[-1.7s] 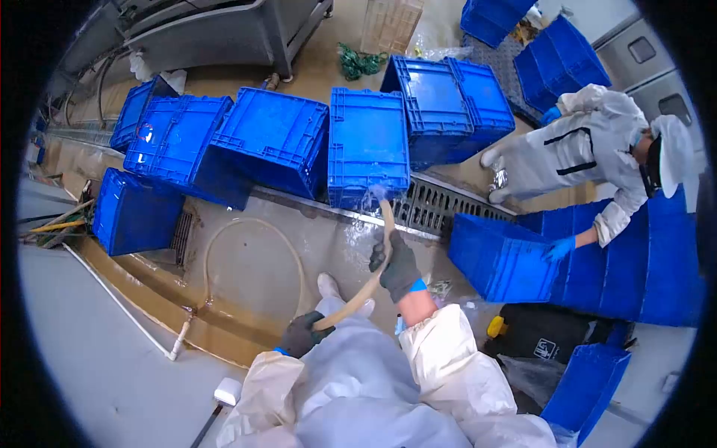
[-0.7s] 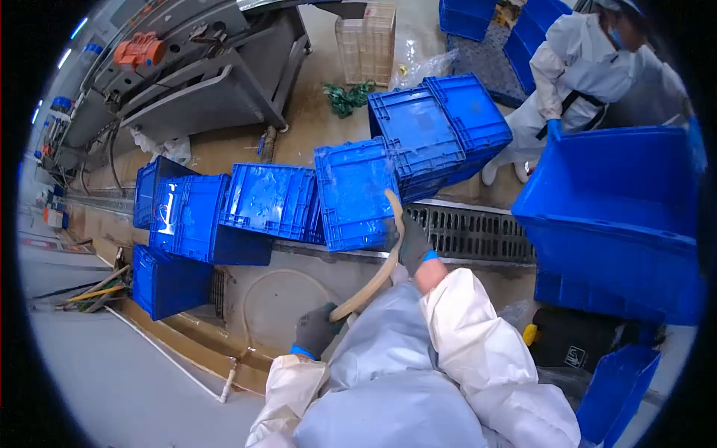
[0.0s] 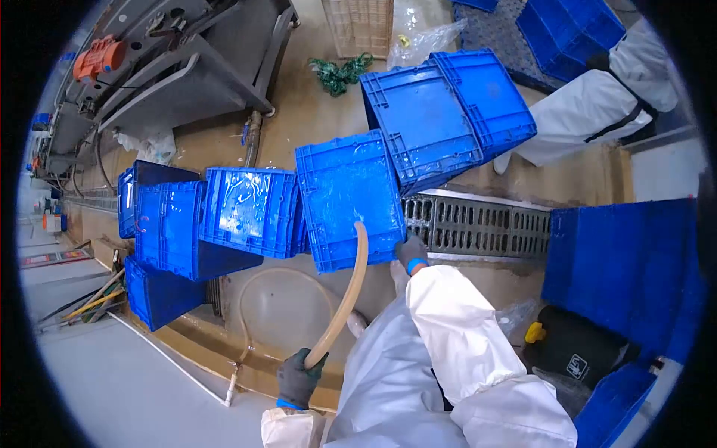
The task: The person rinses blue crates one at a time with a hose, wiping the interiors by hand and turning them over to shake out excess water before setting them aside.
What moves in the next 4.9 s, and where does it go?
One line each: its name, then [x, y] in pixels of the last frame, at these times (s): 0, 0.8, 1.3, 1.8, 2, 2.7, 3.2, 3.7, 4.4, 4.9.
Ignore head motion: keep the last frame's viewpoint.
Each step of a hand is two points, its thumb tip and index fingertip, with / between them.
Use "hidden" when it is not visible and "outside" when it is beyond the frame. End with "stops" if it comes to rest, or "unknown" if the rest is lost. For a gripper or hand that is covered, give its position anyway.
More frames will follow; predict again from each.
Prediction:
beige rubber hose: [347, 305] [367, 364] [365, 384] [412, 342] [417, 311] [440, 287] [432, 318] [292, 329] [301, 351] [381, 363]
bright blue plastic crate: [350, 202] [345, 261] [345, 261] [345, 261] [345, 261] [345, 261] [345, 261] [349, 257] [392, 289] [403, 289]
left hand: [323, 356]/[313, 360] [335, 390]/[328, 386] [345, 402]/[336, 398] [392, 369]/[381, 361] [409, 344]/[395, 337] [431, 330]/[417, 320] [407, 351]/[398, 340] [297, 368]/[292, 363] [294, 387]/[288, 382] [366, 377]/[355, 374]
right hand: [397, 242]/[404, 238] [399, 332]/[383, 329] [394, 344]/[389, 338] [432, 282]/[423, 275] [422, 244]/[413, 242] [432, 228]/[424, 231] [444, 266]/[434, 271] [333, 278]/[334, 269] [408, 315]/[414, 309] [441, 328]/[448, 318]

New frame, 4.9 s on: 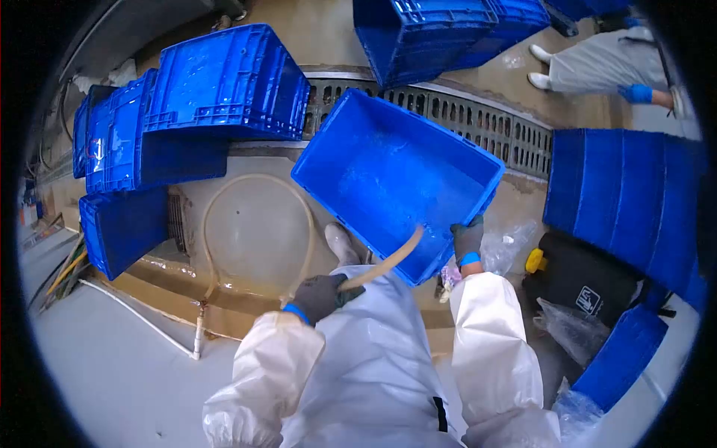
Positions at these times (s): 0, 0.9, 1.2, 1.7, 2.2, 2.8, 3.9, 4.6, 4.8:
beige rubber hose: [381, 269] [374, 227] [361, 222] [337, 205] [334, 206] [338, 198] [324, 211] [368, 223] [392, 227]
left hand: [360, 292]/[342, 290] [368, 249]/[351, 254] [352, 245]/[339, 250] [327, 227]/[316, 226] [321, 227]/[311, 225] [325, 217]/[316, 214] [317, 236]/[304, 230] [354, 247]/[342, 245] [375, 253]/[360, 251]
right hand: [455, 224]/[464, 212] [482, 225]/[487, 220] [439, 202]/[448, 191] [387, 154]/[395, 144] [371, 136]/[375, 126] [427, 161]/[434, 149] [348, 166]/[348, 160] [474, 210]/[482, 201] [479, 219]/[481, 215]

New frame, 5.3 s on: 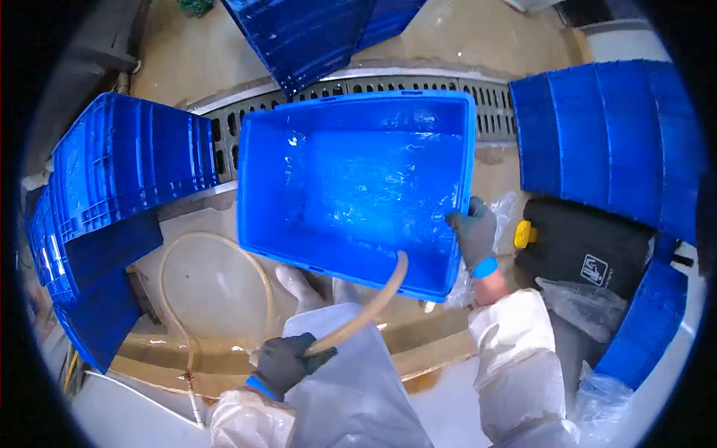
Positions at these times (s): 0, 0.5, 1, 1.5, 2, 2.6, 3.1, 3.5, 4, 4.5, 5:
beige rubber hose: [364, 316] [240, 340] [223, 371] [211, 366] [177, 387] [153, 383] [195, 395] [307, 378] [261, 339] [276, 325] [232, 341]
bright blue plastic crate: [358, 193] [327, 174] [285, 279] [284, 278] [285, 277] [283, 273] [256, 201] [314, 229] [334, 220] [371, 203] [315, 221]
left hand: [331, 356]/[311, 352] [239, 387]/[233, 391] [233, 407]/[231, 408] [226, 410]/[229, 415] outside outside/[170, 442] outside/[205, 447] [295, 408]/[282, 401] [261, 368]/[253, 369] [270, 362]/[261, 362] [236, 379]/[228, 383]
right hand: [453, 216]/[455, 212] [303, 281]/[301, 268] [273, 372]/[271, 369] [276, 376]/[274, 374] [276, 377]/[273, 372] [270, 361]/[266, 354] [276, 241]/[280, 220] [391, 206]/[394, 190] [430, 194]/[430, 174] [438, 193]/[442, 177] [389, 213]/[389, 195]

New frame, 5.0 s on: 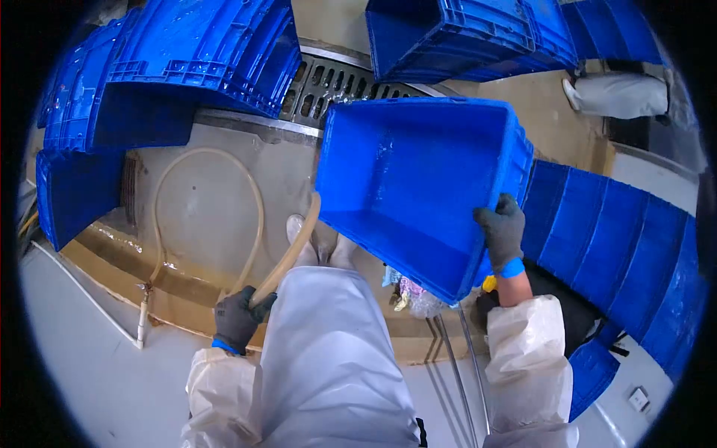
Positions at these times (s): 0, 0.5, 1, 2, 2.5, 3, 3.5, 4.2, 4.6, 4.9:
beige rubber hose: [288, 260] [328, 241] [314, 226] [357, 224] [335, 213] [329, 229] [256, 244] [245, 224] [258, 221] [262, 223]
bright blue plastic crate: [423, 193] [376, 178] [375, 166] [375, 166] [382, 179] [467, 181] [410, 217] [457, 181] [514, 203] [538, 220]
left hand: [276, 298]/[258, 301] [308, 280]/[290, 283] [296, 259]/[281, 260] [333, 251]/[317, 247] [322, 239]/[304, 242] [308, 268]/[289, 272] [244, 291]/[229, 291] [227, 273]/[217, 278] [237, 276]/[230, 282] [248, 279]/[236, 287]
right hand: [480, 210]/[482, 200] [457, 230]/[459, 226] [354, 176]/[360, 162] [410, 203]/[423, 192] [450, 227]/[451, 222] [514, 213]/[517, 211] [382, 283]/[384, 275] [477, 233]/[474, 227] [533, 247]/[537, 241] [535, 187]/[551, 181]

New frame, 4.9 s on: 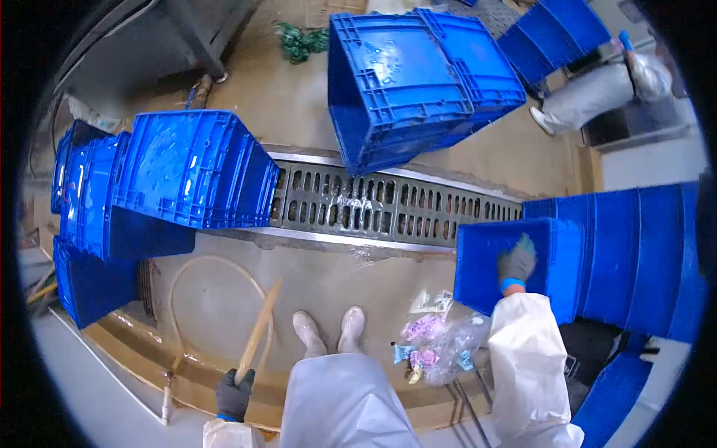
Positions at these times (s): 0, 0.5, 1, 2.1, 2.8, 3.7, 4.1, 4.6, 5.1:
beige rubber hose: [258, 330] [252, 349] [285, 342] [377, 360] [256, 342] outside outside [336, 431] [411, 404]
dull blue plastic crate: [395, 90] [380, 84] [355, 205] [366, 276] [365, 243] [311, 301] [293, 278] stops
left hand: [251, 374]/[243, 380] [252, 395]/[248, 401] [276, 395]/[265, 394] [363, 375]/[350, 370] [244, 384]/[234, 387] outside outside outside outside/[340, 440]
right hand: [506, 248]/[521, 235] [365, 126]/[384, 102] [395, 275]/[413, 226] [424, 355]/[433, 327] [407, 332]/[409, 297] [262, 432]/[251, 424] outside/[249, 437] [381, 325]/[364, 330] [446, 312]/[426, 322]

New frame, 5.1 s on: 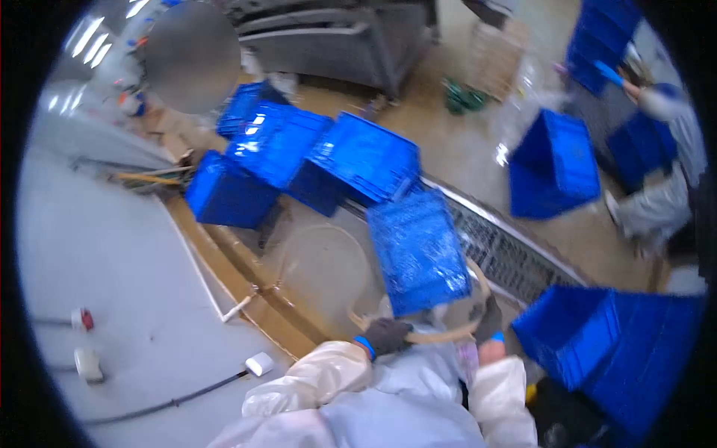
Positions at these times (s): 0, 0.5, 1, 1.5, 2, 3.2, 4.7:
beige rubber hose: [454, 334] [463, 316] [451, 272] [383, 229] [348, 236] [399, 320] [405, 335]
dull blue plastic crate: [418, 253] [418, 253] [418, 253] [418, 253] [420, 250] [447, 254] [472, 270]
left hand: [412, 343]/[407, 337] [439, 326]/[426, 323] [430, 296]/[415, 298] [378, 262]/[372, 272] [342, 268]/[338, 277] [370, 332]/[360, 329] [364, 350]/[358, 345]
right hand: [493, 294]/[481, 296] [490, 276]/[483, 276] [471, 215]/[469, 209] [410, 182]/[405, 190] [383, 288]/[394, 276] [459, 276]/[470, 270] [507, 304]/[504, 304]

